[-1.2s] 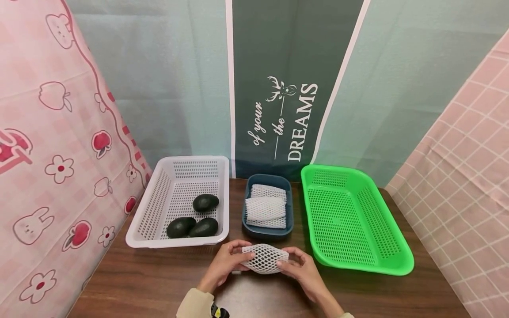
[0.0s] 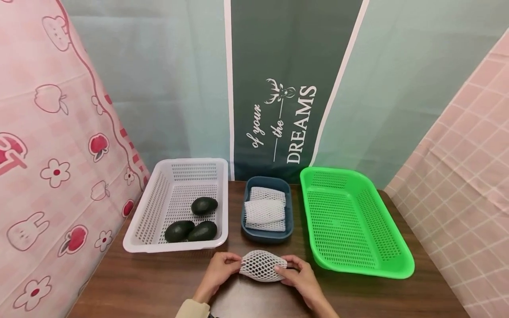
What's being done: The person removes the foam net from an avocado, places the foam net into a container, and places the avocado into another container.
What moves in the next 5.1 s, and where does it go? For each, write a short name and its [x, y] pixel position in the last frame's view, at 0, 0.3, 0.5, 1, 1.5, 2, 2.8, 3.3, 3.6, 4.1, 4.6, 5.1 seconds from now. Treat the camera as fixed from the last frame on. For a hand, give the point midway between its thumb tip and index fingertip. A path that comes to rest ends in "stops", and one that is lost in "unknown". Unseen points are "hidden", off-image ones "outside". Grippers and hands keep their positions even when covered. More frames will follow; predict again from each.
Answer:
dark green avocado: [260, 265] [259, 266] [259, 265] [257, 267] [252, 266] [249, 264] [236, 270] [225, 263] [212, 252] [195, 227] [184, 204] [184, 187]
white foam net: [262, 266] [263, 267] [264, 266] [265, 268] [271, 268] [271, 265] [272, 263] [274, 238] [272, 223] [270, 211] [268, 210] [264, 211]
left hand: [246, 267] [251, 267] [257, 268] [255, 270] [255, 267] [255, 267] [242, 270] [232, 266] [219, 255] [200, 229] [187, 205] [187, 189]
right hand: [283, 266] [283, 267] [283, 267] [286, 269] [294, 267] [296, 265] [293, 262] [295, 236] [291, 223] [287, 211] [281, 206] [276, 210]

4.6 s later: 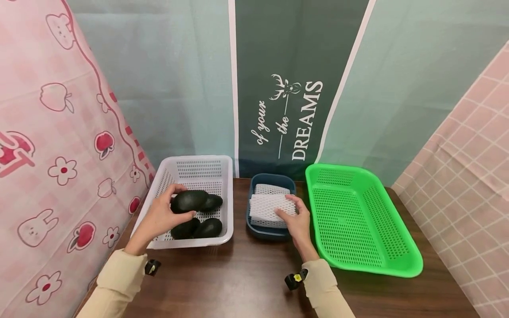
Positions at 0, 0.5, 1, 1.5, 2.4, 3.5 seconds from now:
dark green avocado: [189, 201] [189, 185] [187, 185] [186, 189] [184, 203] [183, 205]
left hand: [192, 203] [192, 187] [189, 187] [190, 191] [186, 206] [188, 204]
right hand: [286, 204] [281, 208] [275, 212] [262, 215] [261, 220] [261, 220]

